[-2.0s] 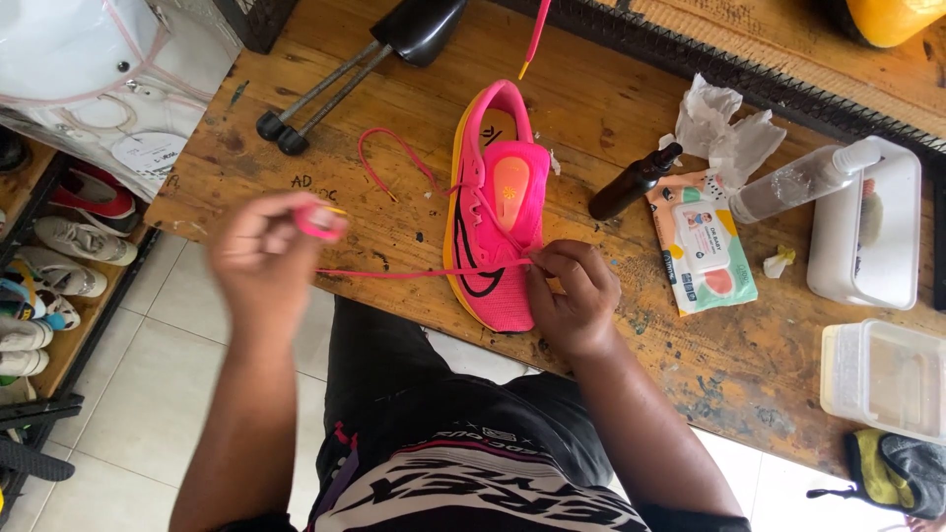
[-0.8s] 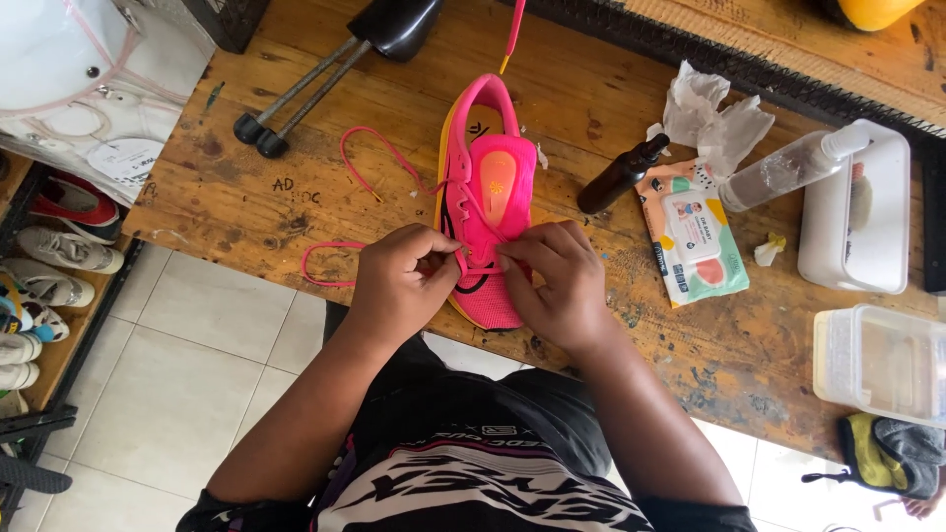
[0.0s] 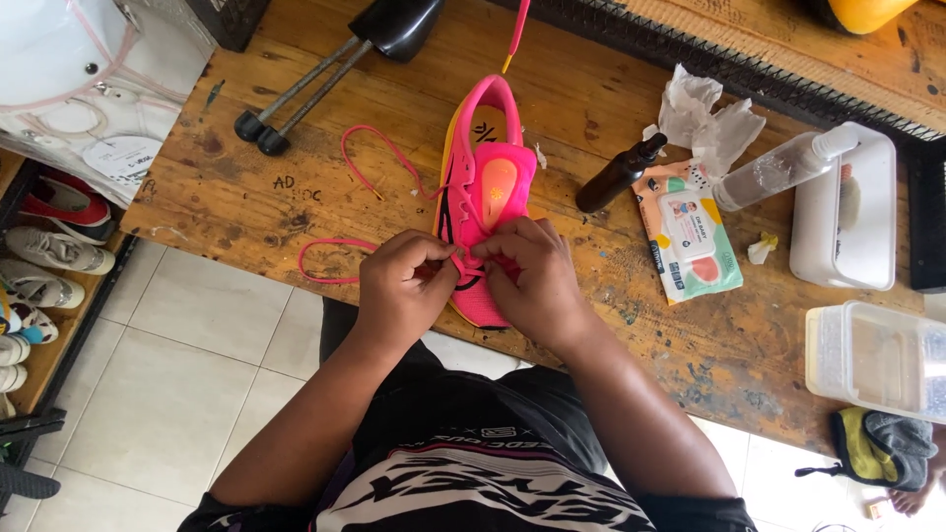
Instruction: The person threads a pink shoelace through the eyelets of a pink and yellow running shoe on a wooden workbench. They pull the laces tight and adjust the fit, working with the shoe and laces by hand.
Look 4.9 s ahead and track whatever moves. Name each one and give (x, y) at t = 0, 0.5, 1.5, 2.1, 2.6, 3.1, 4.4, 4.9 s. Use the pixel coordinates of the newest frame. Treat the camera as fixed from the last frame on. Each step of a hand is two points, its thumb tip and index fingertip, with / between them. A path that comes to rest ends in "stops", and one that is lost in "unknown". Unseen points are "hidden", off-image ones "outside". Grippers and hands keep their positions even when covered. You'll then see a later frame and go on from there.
left hand: (448, 251)/(452, 256) (454, 261)/(458, 257) (460, 260)/(459, 255) (461, 254)/(466, 257) (456, 260)/(465, 263) (457, 262)/(461, 259) (445, 254)/(465, 260) (461, 247)/(477, 247)
right hand: (492, 266)/(478, 256) (487, 258)/(476, 256) (491, 262)/(483, 254) (486, 265)/(483, 253) (490, 265)/(485, 257) (489, 273)/(489, 262) (483, 257)/(481, 246) (488, 245)/(489, 249)

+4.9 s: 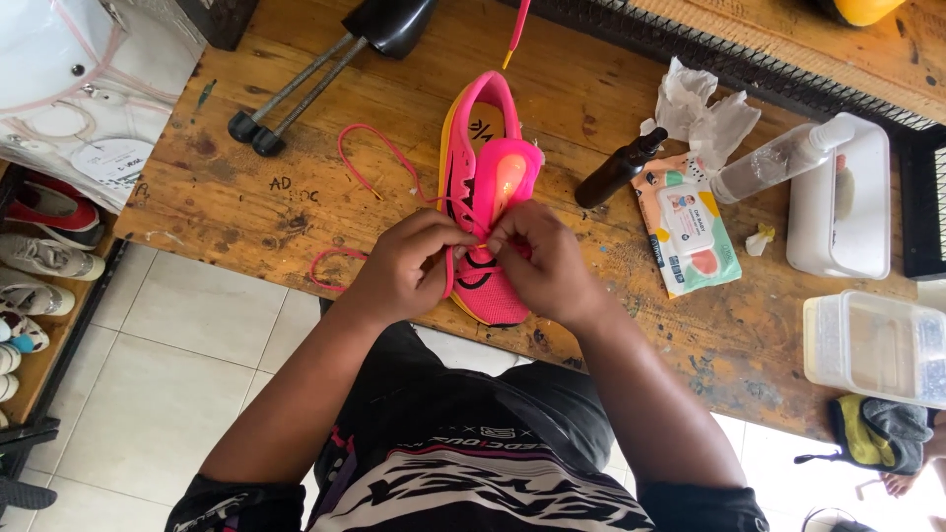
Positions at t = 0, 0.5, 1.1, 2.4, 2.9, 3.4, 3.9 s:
pink shoelace with yellow tips: (482, 242) (492, 239) (499, 240) (506, 257) stops
left hand: (463, 244)/(480, 244) (459, 245)/(479, 245) (463, 252)/(479, 243) (463, 262)/(482, 246) (477, 261)/(485, 243) (506, 258)/(504, 248) (489, 254)/(487, 261)
right hand: (490, 241)/(491, 246) (563, 220)/(554, 226) (760, 180)/(758, 192) unknown

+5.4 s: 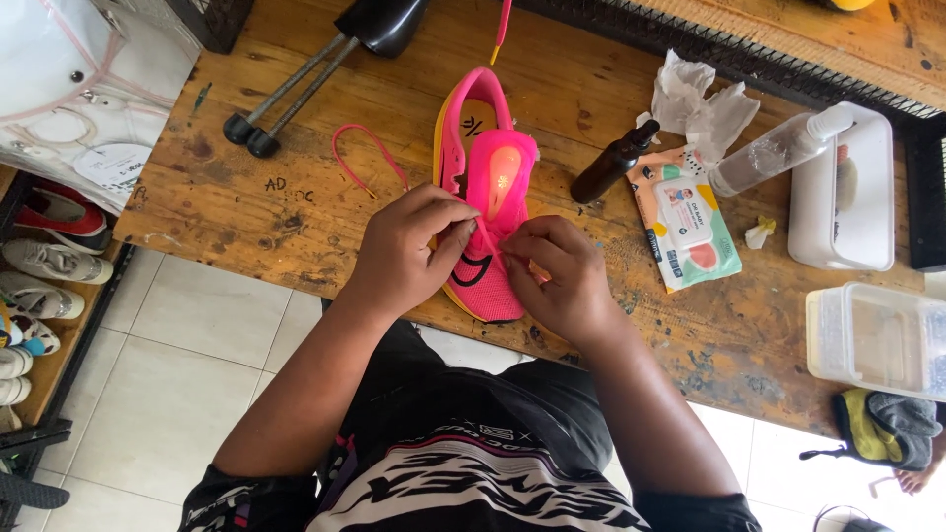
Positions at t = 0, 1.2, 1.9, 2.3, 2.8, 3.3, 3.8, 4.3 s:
left hand: (469, 218)/(476, 223) (462, 223)/(475, 216) (469, 249)/(473, 250) (468, 248)/(466, 250) stops
right hand: (508, 248)/(499, 247) (519, 243)/(509, 232) (534, 240)/(523, 228) (524, 230)/(521, 210) (516, 236)/(519, 216) (495, 235)/(501, 224) (494, 243)/(495, 220) (496, 238)/(502, 225)

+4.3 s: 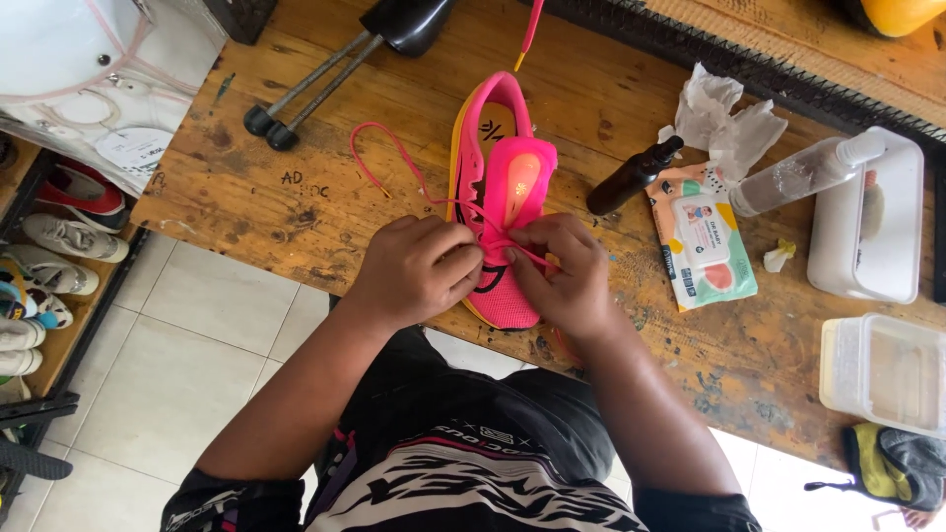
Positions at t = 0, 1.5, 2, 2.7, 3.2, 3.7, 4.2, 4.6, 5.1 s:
pink shoelace with yellow tips: (500, 236) (501, 248) (493, 237) (487, 234) (480, 238) (483, 238) (484, 236) (489, 233) (479, 242)
right hand: (509, 246)/(515, 234) (508, 259)/(504, 249) (512, 245)/(502, 245) (503, 234)/(510, 242) (492, 248)/(491, 243) (491, 248)/(499, 248) (495, 246)/(505, 247) (499, 251)/(507, 247) (488, 247)/(492, 248)

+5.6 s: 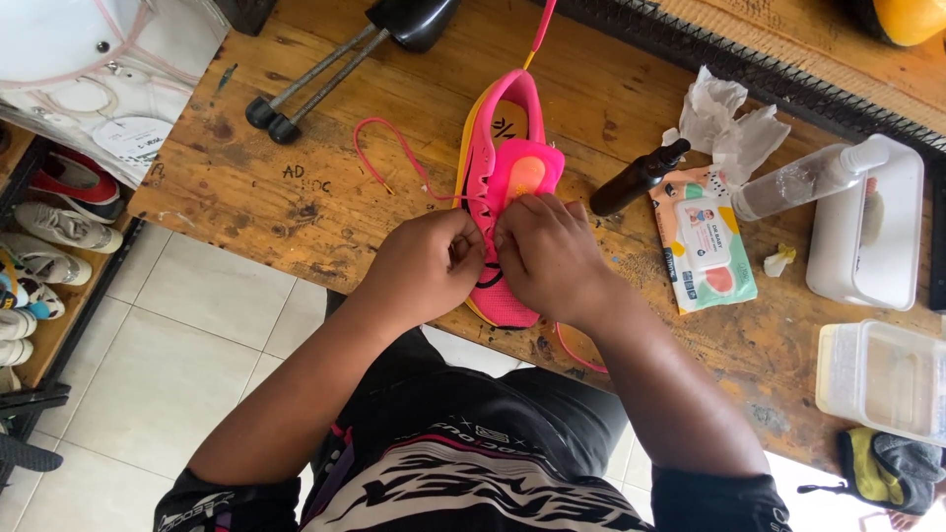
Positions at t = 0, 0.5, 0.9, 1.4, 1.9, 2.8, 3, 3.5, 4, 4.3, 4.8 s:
pink and yellow running shoe: (507, 198) (509, 197) (510, 198) (511, 200) (508, 198) (526, 230) (524, 212) (518, 207) (523, 206) (534, 217) (538, 193)
pink shoelace with yellow tips: (489, 236) (493, 236) (509, 231) (518, 237) (528, 235) (628, 203) (621, 214) (748, 233) (683, 353) (664, 388) (628, 401)
left hand: (477, 246)/(477, 254) (472, 252)/(482, 241) (482, 249)/(499, 235) (485, 250)/(499, 234) (452, 207)/(449, 191) (629, 160)/(596, 177) (577, 238)/(571, 219) (535, 244)/(534, 237) (535, 267)/(541, 229) (546, 342)/(549, 223) (555, 309)/(550, 205)
right hand: (499, 242)/(511, 244) (515, 234)/(517, 240) (527, 221)/(532, 220) (557, 214)/(547, 213) (609, 220)/(596, 213) (642, 162)/(653, 192) (722, 140)/(723, 163) outside unknown

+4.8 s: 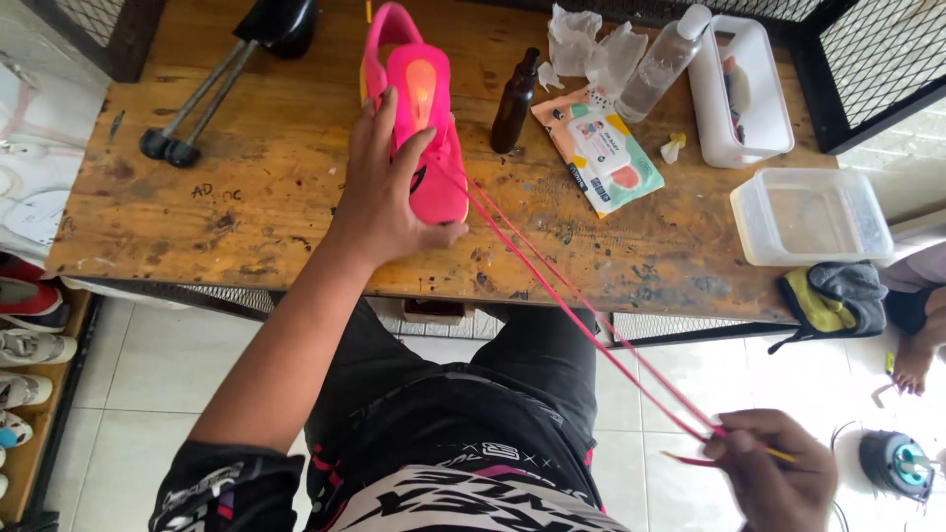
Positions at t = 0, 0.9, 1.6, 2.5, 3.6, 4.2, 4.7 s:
pink and yellow running shoe: (415, 123) (415, 68) (413, 68) (403, 37) (394, 39) stops
pink shoelace with yellow tips: (579, 310) (511, 291) (529, 291) (459, 177) (455, 141) (458, 144) (461, 155)
left hand: (470, 228)/(435, 136) (454, 153)/(414, 71) (438, 152)/(422, 81) (373, 81)/(389, 49) (395, 99)/(391, 60) (393, 98)/(394, 60) (393, 102)/(402, 69)
right hand: (733, 436)/(724, 420) (593, 401)/(588, 415) (629, 422)/(618, 435) (472, 144)/(476, 145) (432, 80)/(433, 79) (457, 82)/(455, 70) (456, 93)/(459, 92)

